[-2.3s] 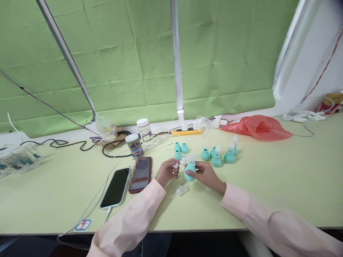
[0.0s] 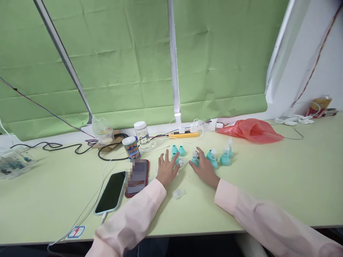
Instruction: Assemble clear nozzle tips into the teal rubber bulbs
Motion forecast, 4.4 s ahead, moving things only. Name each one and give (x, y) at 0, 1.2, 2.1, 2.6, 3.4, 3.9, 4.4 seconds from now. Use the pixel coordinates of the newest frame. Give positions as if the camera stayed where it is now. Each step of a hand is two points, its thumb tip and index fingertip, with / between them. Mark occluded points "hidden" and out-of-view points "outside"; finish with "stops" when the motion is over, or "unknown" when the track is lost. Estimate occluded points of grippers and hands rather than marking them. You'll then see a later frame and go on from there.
teal bulb with clear nozzle: (195, 159) hidden hidden hidden (195, 160) (194, 157) (185, 162)
teal rubber bulb: (175, 158) (197, 166) (195, 168) (194, 169) (194, 173) stops
left hand: (179, 165)/(179, 153) (187, 177)/(188, 170) (177, 168)/(181, 164) (179, 174)/(181, 169) (191, 155)/(190, 147) (197, 159)/(196, 153) (189, 164)/(188, 157)
right hand: (191, 161)/(197, 148) (194, 168)/(192, 162) (194, 169)/(192, 166) (192, 170)/(190, 165) (198, 151)/(195, 147) (196, 153)/(195, 150) (194, 160)/(192, 158)

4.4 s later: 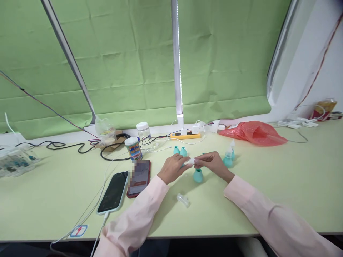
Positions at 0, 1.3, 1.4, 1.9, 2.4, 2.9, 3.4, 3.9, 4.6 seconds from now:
teal bulb with clear nozzle: (188, 163) (187, 172) (187, 174) (184, 166) (199, 161) (198, 164) stops
clear plastic nozzle body: (184, 201) (184, 201) (184, 201) (184, 201) (184, 201) (184, 201) (184, 201) (188, 182) (185, 179)
left hand: (192, 166)/(191, 159) (195, 176)/(194, 171) (196, 176)/(195, 171) (192, 169)/(192, 156) (180, 170)/(183, 164) (181, 173)/(184, 171) (179, 169)/(181, 172) (180, 165)/(181, 163) (184, 180)/(188, 180)
right hand: (197, 162)/(194, 160) (199, 170)/(197, 173) (199, 169)/(198, 173) (195, 160)/(193, 161) (201, 153)/(200, 151) (199, 156)/(200, 149) (189, 189)/(186, 182) (184, 182)/(180, 181) (187, 174)/(183, 169)

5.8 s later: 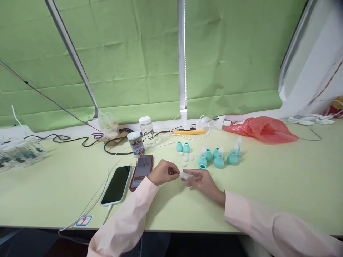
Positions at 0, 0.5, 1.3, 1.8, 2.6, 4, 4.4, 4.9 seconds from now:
teal rubber bulb: (203, 168) (203, 168) (203, 168) (203, 168) hidden (202, 174) (198, 173) (192, 178)
clear plastic nozzle body: (185, 176) (186, 175) (185, 176) (184, 177) (184, 174) (181, 163) (181, 168) (184, 173)
left hand: (178, 177)/(180, 177) (186, 175)/(186, 175) (183, 178)/(187, 173) (188, 178)/(188, 175) (189, 178)/(188, 169) (183, 168)/(181, 159) (186, 171)/(186, 163) (184, 173)/(190, 169)
right hand: (186, 180)/(182, 171) (187, 178)/(184, 171) (188, 174)/(184, 173) (189, 174)/(186, 170) (190, 173)/(191, 173) (201, 165)/(202, 158) (198, 177)/(200, 174) (192, 181)/(191, 175)

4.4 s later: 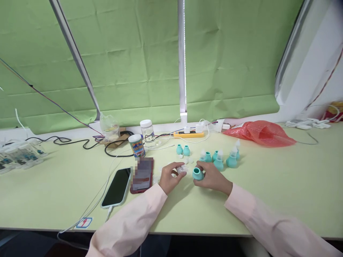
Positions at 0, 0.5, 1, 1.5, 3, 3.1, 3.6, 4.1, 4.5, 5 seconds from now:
teal rubber bulb: (198, 174) (192, 179) (197, 174) (197, 175) (188, 182) (188, 182) (190, 182) (190, 183) (190, 184) (191, 186)
clear plastic nozzle body: (182, 169) (184, 174) (185, 170) (185, 171) (180, 180) (180, 180) (181, 179) (181, 180) (182, 183) (181, 180)
left hand: (186, 173)/(186, 165) (184, 174)/(190, 171) (183, 169)/(181, 170) (185, 170)/(186, 174) (179, 165)/(181, 179) (179, 165)/(181, 180) (179, 165)/(177, 180) (182, 170)/(182, 175) (182, 171)/(179, 184) (178, 169)/(181, 180)
right hand: (198, 179)/(200, 175) (192, 183)/(191, 177) (191, 178)/(194, 179) (194, 178)/(194, 178) (190, 184)/(188, 181) (191, 183)/(188, 180) (191, 183)/(189, 180) (190, 185)/(189, 184) (188, 194)/(192, 190) (187, 192)/(190, 190)

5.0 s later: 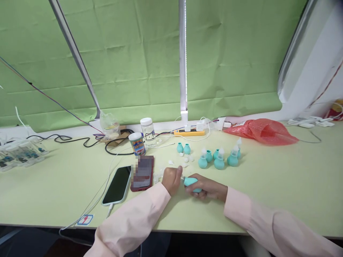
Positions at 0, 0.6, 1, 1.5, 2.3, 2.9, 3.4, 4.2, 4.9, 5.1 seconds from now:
teal rubber bulb: (192, 184) (199, 171) (197, 174) (198, 174) (196, 174) (194, 171) (169, 153) (164, 155) stops
clear plastic nozzle body: (182, 178) (192, 161) (186, 171) (187, 172) (186, 169) (187, 166) (165, 149) stops
clear nozzle tip: hidden (172, 171) (178, 167) (181, 171) (180, 166) (182, 163) (163, 146) (161, 143) stops
left hand: (179, 167)/(182, 178) (174, 175)/(172, 168) (180, 171)/(180, 167) (182, 176)/(182, 171) (184, 170)/(183, 166) (186, 166)/(187, 163) (167, 150)/(167, 144) (162, 149)/(160, 144) (168, 173)/(167, 168) (168, 176)/(170, 169)
right hand: (188, 191)/(191, 188) (192, 170)/(195, 173) (195, 176)/(194, 174) (197, 176)/(196, 175) (191, 180)/(191, 177) (189, 173)/(186, 168) (194, 171)/(191, 169) (193, 175)/(192, 172) (200, 165)/(193, 164) (193, 176)/(186, 169)

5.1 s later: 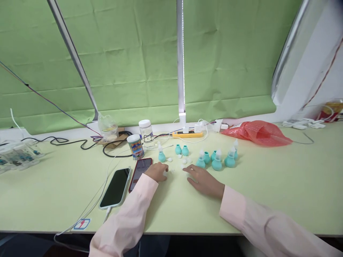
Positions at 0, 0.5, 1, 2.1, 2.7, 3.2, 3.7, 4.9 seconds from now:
clear plastic nozzle body: (166, 173) (177, 169) (186, 175) (186, 175) (185, 169) (184, 168) (182, 163) (179, 168)
teal rubber bulb: (185, 151) (185, 151) (185, 151) (185, 151) (185, 151) (185, 151) (185, 151) (190, 174)
left hand: (166, 178)/(168, 171) (182, 168)/(183, 165) (187, 172)/(188, 168) (187, 171)/(187, 167) (185, 170)/(186, 163) (185, 169)/(186, 162) (182, 166)/(182, 157) (181, 165)/(183, 163)
right hand: (191, 178)/(184, 171) (193, 175)/(188, 176) (191, 173)/(188, 174) (189, 174)/(187, 171) (190, 172)/(189, 168) (191, 171)/(190, 168) (189, 150)/(185, 142) (188, 179)/(188, 175)

